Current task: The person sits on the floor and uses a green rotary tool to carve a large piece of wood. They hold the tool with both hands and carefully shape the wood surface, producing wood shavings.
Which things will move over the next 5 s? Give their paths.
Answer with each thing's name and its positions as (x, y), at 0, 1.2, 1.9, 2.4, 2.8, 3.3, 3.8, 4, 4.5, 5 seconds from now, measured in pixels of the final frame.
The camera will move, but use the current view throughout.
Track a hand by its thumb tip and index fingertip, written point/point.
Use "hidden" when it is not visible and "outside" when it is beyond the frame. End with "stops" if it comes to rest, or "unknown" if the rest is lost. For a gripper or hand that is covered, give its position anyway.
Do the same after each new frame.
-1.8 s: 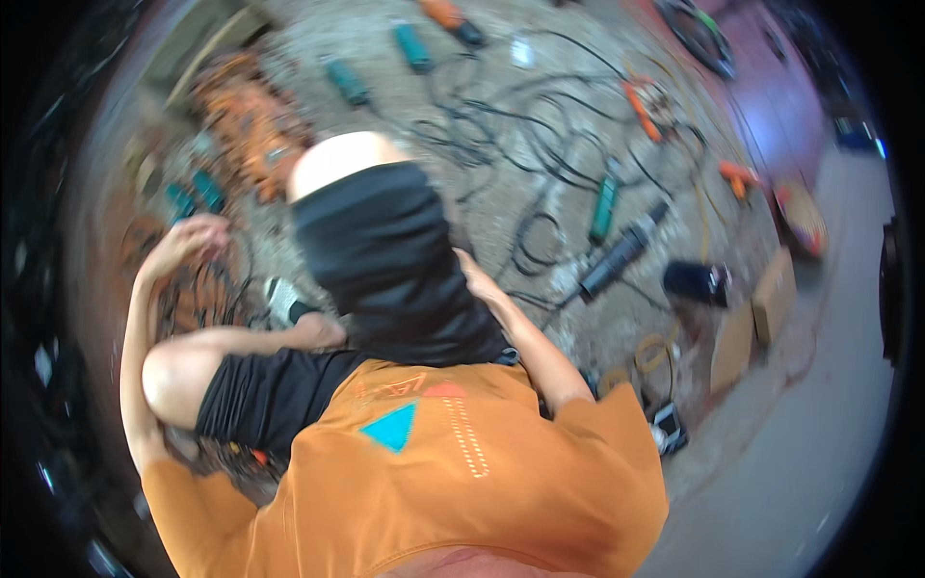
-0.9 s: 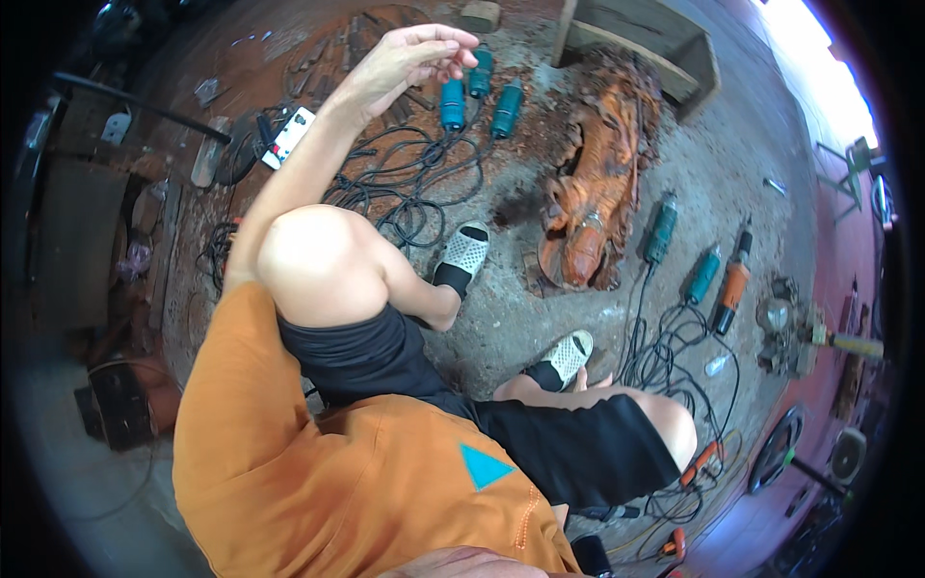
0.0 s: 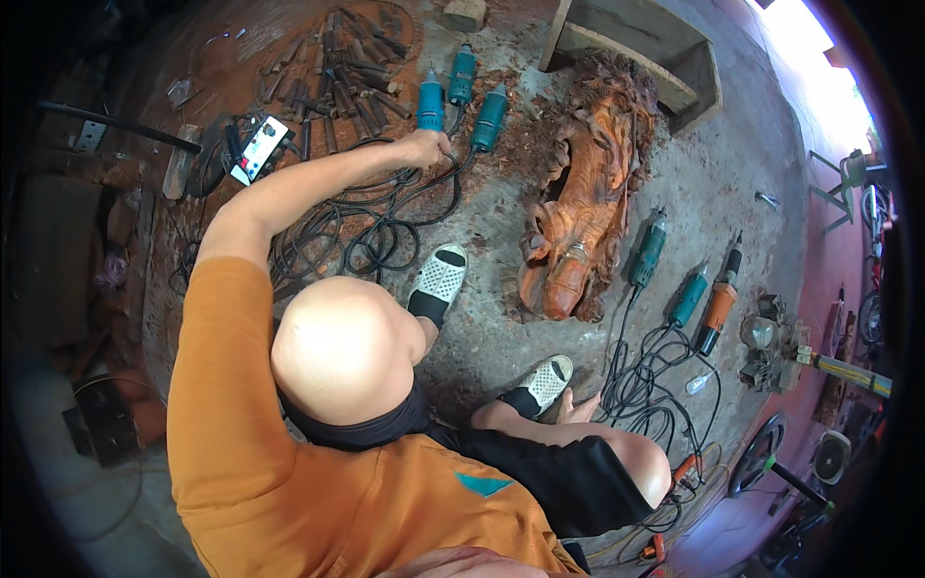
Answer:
green rotary carving tool: (490, 118) (486, 130) (470, 194) (463, 239) (470, 235) (495, 230) (502, 236) (504, 238) (513, 243) (512, 247)
left hand: (437, 158)/(447, 154) (492, 149)/(464, 134) (424, 230)/(459, 181) (406, 270)/(456, 220) (427, 270)/(460, 216) (462, 258)/(493, 208) (470, 254)/(505, 212) (475, 256)/(512, 215) (482, 257)/(516, 216) (480, 261)/(515, 222)
right hand: (572, 388)/(598, 388) (587, 391)/(609, 386) (482, 290)/(497, 235) (470, 243)/(473, 210) (470, 233)/(459, 213) (493, 227)/(474, 212) (501, 233)/(478, 215) (507, 234)/(483, 214) (516, 241)/(489, 216) (514, 246)/(491, 222)

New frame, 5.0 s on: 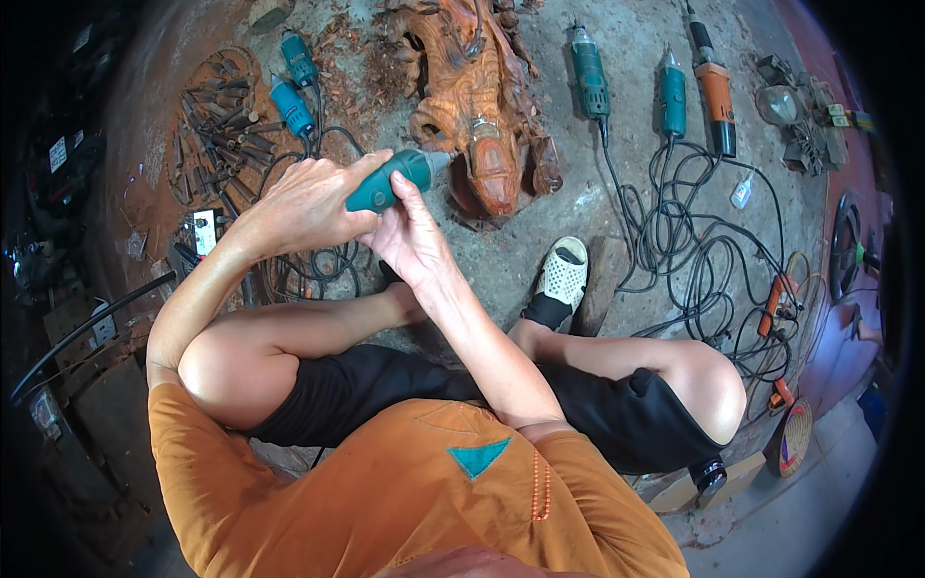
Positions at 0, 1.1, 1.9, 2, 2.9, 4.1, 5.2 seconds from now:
green rotary carving tool: (393, 178) (390, 177) (395, 195) (396, 193) (371, 169) (366, 137) (371, 147)
left hand: (361, 218)/(381, 152) (351, 222)/(383, 150) (354, 240)/(395, 168) (354, 242)/(395, 169) (326, 214)/(368, 144) (330, 184)/(358, 108) (335, 198)/(363, 122)
right hand: (397, 174)/(371, 166) (403, 167)/(371, 157) (419, 175)/(384, 170) (419, 176)/(381, 171) (406, 142)/(371, 147) (396, 102)/(369, 112) (398, 115)/(371, 125)

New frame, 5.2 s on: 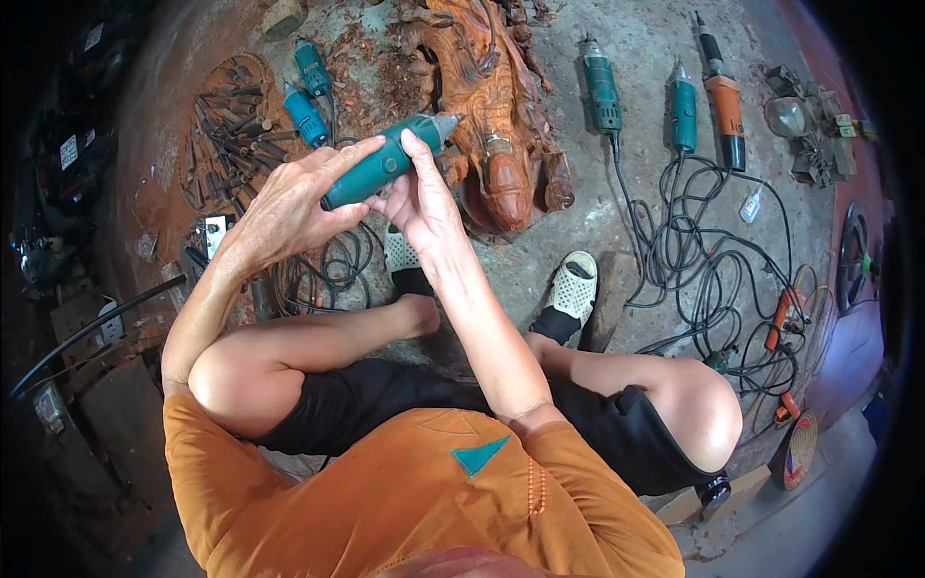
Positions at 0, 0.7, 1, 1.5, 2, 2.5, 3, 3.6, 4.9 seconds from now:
green rotary carving tool: (384, 162) (385, 158) (387, 164) (387, 176) (390, 187) (400, 195) (384, 182) (385, 145) (385, 143)
left hand: (348, 213)/(377, 137) (358, 205)/(379, 133) (358, 211)/(381, 138) (362, 221)/(382, 152) (356, 235)/(385, 164) (353, 244)/(387, 173) (348, 228)/(376, 156) (347, 196)/(378, 119) (349, 191)/(378, 118)
right hand: (411, 130)/(384, 139) (412, 126)/(385, 136) (413, 132)/(387, 142) (416, 144)/(389, 152) (420, 155)/(394, 162) (425, 167)/(397, 170) (414, 156)/(383, 163) (415, 115)/(387, 126) (414, 115)/(389, 122)

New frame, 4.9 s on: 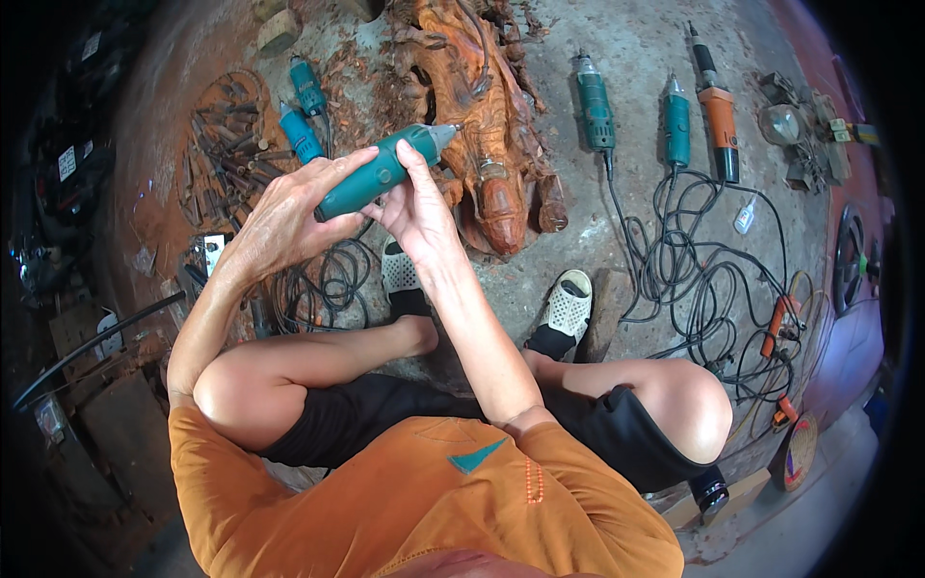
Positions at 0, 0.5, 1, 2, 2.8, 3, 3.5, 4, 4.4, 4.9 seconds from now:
green rotary carving tool: (380, 172) (375, 173) (376, 171) (381, 197) (383, 198) (387, 204) (386, 213) (385, 187) (383, 179) (384, 177)
left hand: (346, 221)/(372, 148) (345, 222)/(369, 149) (338, 215)/(362, 152) (345, 250)/(370, 175) (353, 247)/(374, 173) (349, 255)/(377, 181) (351, 258)/(380, 187) (347, 239)/(375, 161) (351, 227)/(373, 152) (351, 226)/(377, 148)
right hand: (408, 143)/(384, 148) (405, 143)/(383, 149) (392, 150)/(369, 152) (408, 168)/(377, 175) (410, 169)/(382, 174) (414, 176)/(386, 181) (415, 184)/(387, 191) (414, 158)/(386, 165) (411, 149)/(384, 156) (414, 145)/(387, 155)

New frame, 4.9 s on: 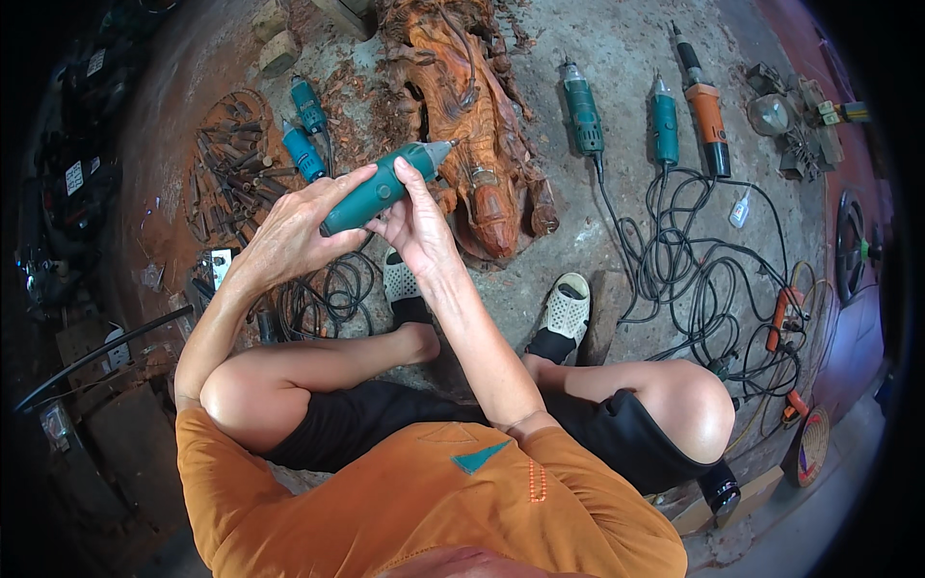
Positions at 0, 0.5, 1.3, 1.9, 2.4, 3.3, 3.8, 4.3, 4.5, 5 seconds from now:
green rotary carving tool: (380, 189) (378, 194) (381, 202) (383, 212) (388, 214) (404, 210) (390, 211) (380, 167) (383, 152) (425, 139)
left hand: (351, 237)/(372, 163) (346, 241)/(367, 169) (347, 250)/(369, 177) (354, 259)/(373, 187) (363, 266)/(386, 194) (383, 277)/(401, 194) (372, 277)/(385, 190) (339, 208)/(379, 138) (348, 191)/(385, 123) (391, 179)/(414, 114)
right hand: (406, 159)/(383, 169) (403, 164)/(378, 172) (406, 173)/(379, 183) (409, 183)/(383, 190) (411, 186)/(387, 189) (424, 175)/(401, 177) (398, 194)/(376, 188) (401, 149)/(367, 145) (411, 134)/(373, 132) (446, 118)/(408, 121)

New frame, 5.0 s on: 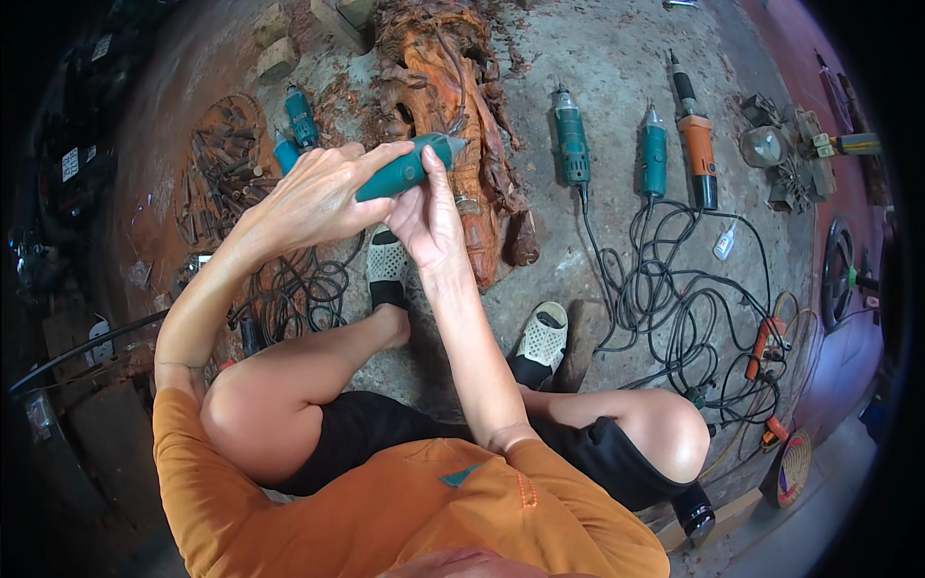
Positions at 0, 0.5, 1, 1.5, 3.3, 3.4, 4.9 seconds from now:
green rotary carving tool: (408, 168) (428, 161) (432, 169) (424, 193) (420, 226) (421, 226) (394, 296)
left hand: (372, 208)/(398, 143) (413, 197)/(424, 136) (419, 210)/(435, 146) (410, 237)/(427, 173) (393, 269)/(412, 208) (393, 269)/(412, 208) (333, 348)/(348, 301)
right hand: (430, 147)/(393, 147) (457, 141)/(426, 140) (463, 150)/(432, 150) (455, 171)/(422, 173) (442, 204)/(418, 207) (441, 206)/(418, 207) (431, 259)/(409, 249)

